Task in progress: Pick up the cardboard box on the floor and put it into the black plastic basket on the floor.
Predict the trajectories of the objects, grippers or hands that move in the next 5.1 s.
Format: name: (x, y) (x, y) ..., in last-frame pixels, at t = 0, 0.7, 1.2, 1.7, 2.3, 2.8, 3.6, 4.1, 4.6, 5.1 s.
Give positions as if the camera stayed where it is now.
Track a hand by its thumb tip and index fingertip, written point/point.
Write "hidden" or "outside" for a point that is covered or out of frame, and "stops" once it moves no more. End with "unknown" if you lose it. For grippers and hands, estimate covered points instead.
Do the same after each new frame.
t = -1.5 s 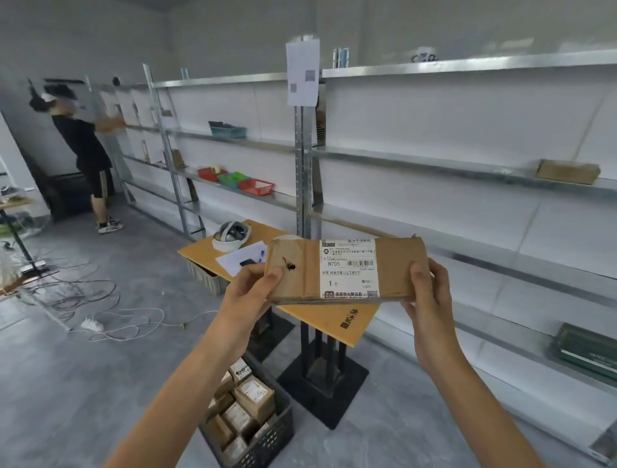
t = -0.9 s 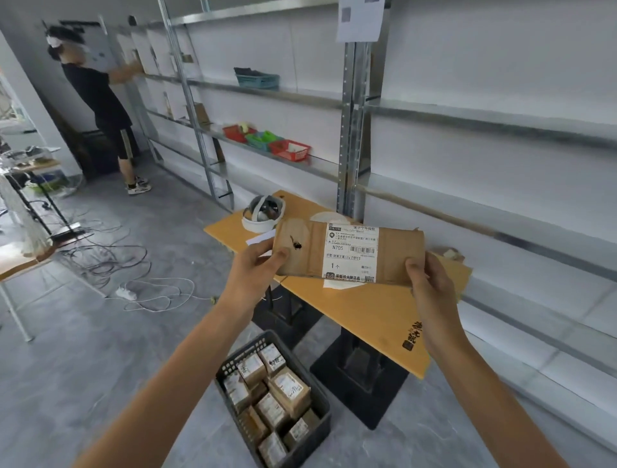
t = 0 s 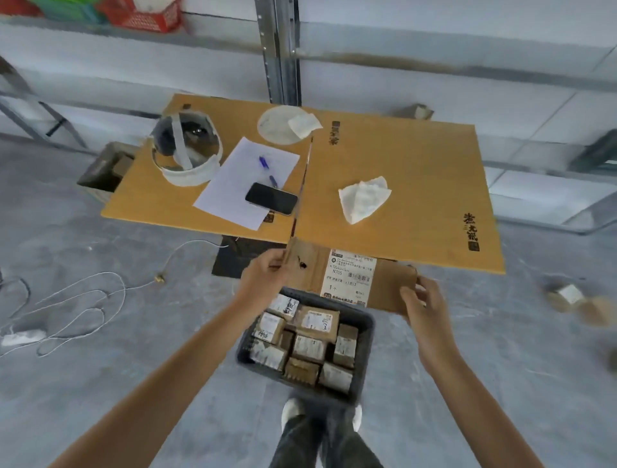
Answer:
long cardboard box: (349, 278) (305, 345) (302, 339) (303, 336) (303, 336) hidden hidden hidden hidden hidden
left hand: (294, 263)/(294, 255) (280, 345)/(282, 331) (283, 341)/(283, 330) (277, 344)/(276, 337) (296, 169)/(309, 168) (543, 131)/(589, 113) outside outside outside outside
right hand: (402, 284)/(405, 272) (329, 359)/(332, 352) (321, 356)/(326, 350) (343, 350)/(340, 350) (418, 180)/(400, 175) outside outside outside outside outside

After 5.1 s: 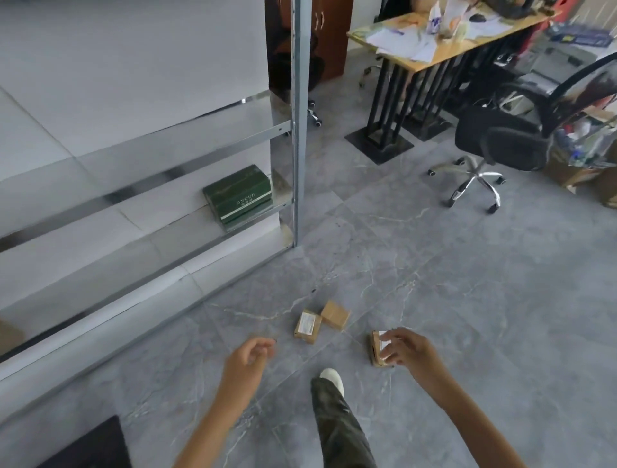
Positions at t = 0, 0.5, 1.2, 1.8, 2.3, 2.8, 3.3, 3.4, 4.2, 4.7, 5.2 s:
small cardboard box with taped label: (308, 325) (308, 325) (302, 306) (256, 54) outside hidden hidden hidden hidden hidden hidden
left hand: (264, 353)/(276, 348) (297, 325)/(301, 323) (296, 317)/(291, 309) (234, 70)/(228, 28) outside unknown
right hand: (398, 345)/(383, 347) (333, 305)/(325, 304) (313, 304)/(314, 295) (294, 76)/(294, 31) outside unknown

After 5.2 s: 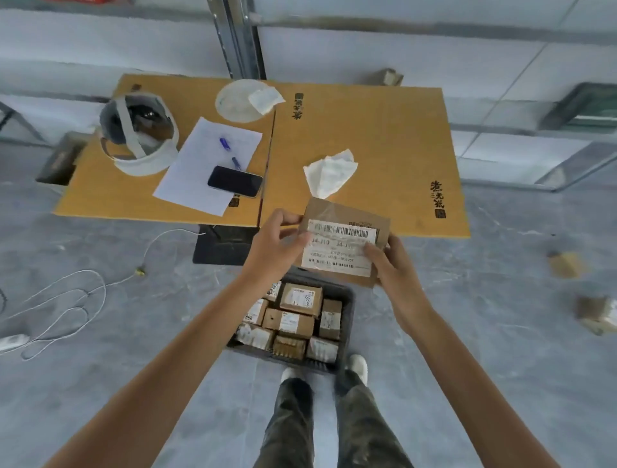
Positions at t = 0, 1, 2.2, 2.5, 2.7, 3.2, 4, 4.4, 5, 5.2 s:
small cardboard box with taped label: (341, 242) (308, 349) (287, 343) (290, 339) (287, 341) (287, 341) hidden hidden hidden hidden
left hand: (311, 232)/(303, 225) (292, 345)/(296, 341) (280, 339)/(274, 328) (281, 329)/(276, 325) (283, 309)/(282, 312) (336, 187)/(336, 187) outside outside outside outside
right hand: (365, 244)/(366, 229) (320, 346)/(323, 340) (296, 346)/(299, 341) (303, 331)/(308, 330) (312, 310)/(312, 310) (357, 188)/(351, 176) outside outside outside outside

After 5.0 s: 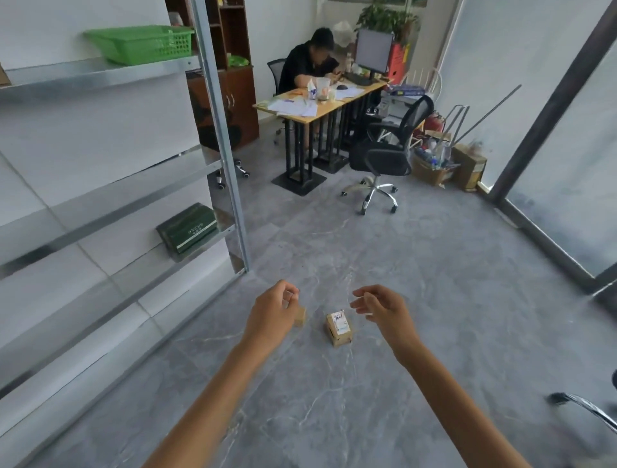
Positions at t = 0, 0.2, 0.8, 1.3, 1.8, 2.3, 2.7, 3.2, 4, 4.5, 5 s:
cardboard box with handwritten 786 label: (338, 327) (338, 327) (338, 327) (339, 325) (344, 277) (317, 134) (293, 90) (263, 92) (213, 140) (58, 413) hidden
left hand: (293, 295)/(296, 291) (320, 277)/(308, 262) (336, 265)/(333, 266) (330, 328)/(322, 325) (335, 274)/(334, 269) (311, 123)/(305, 120) (285, 76)/(284, 65) (257, 66)/(233, 43) (252, 137)/(183, 114) (114, 434)/outside unknown
right hand: (367, 296)/(354, 295) (379, 276)/(368, 272) (382, 262)/(375, 264) (347, 322)/(347, 320) (346, 274)/(350, 274) (326, 132)/(327, 133) (310, 96)/(307, 100) (297, 79)/(281, 78) (265, 117)/(222, 104) (183, 361)/(109, 339) unknown

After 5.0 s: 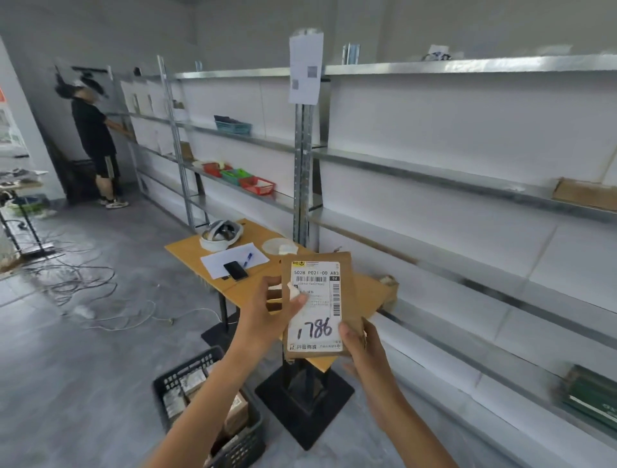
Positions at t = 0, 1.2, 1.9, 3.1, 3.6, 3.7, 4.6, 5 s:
cardboard box with handwritten 786 label: (320, 305) (209, 225) (190, 338) (237, 420) (229, 389) (229, 389) hidden hidden
left hand: (305, 292)/(288, 280) (216, 233)/(221, 229) (192, 346)/(197, 344) (221, 436)/(239, 421) (232, 391)/(233, 392) (240, 373)/(238, 375) (253, 178)/(256, 184) (249, 182)/(256, 183)
right hand: (336, 328)/(343, 310) (220, 242)/(241, 252) (190, 365)/(201, 364) (218, 453)/(235, 428) (234, 396)/(237, 395) (244, 372)/(242, 374) (252, 178)/(252, 193) (251, 185)/(249, 202)

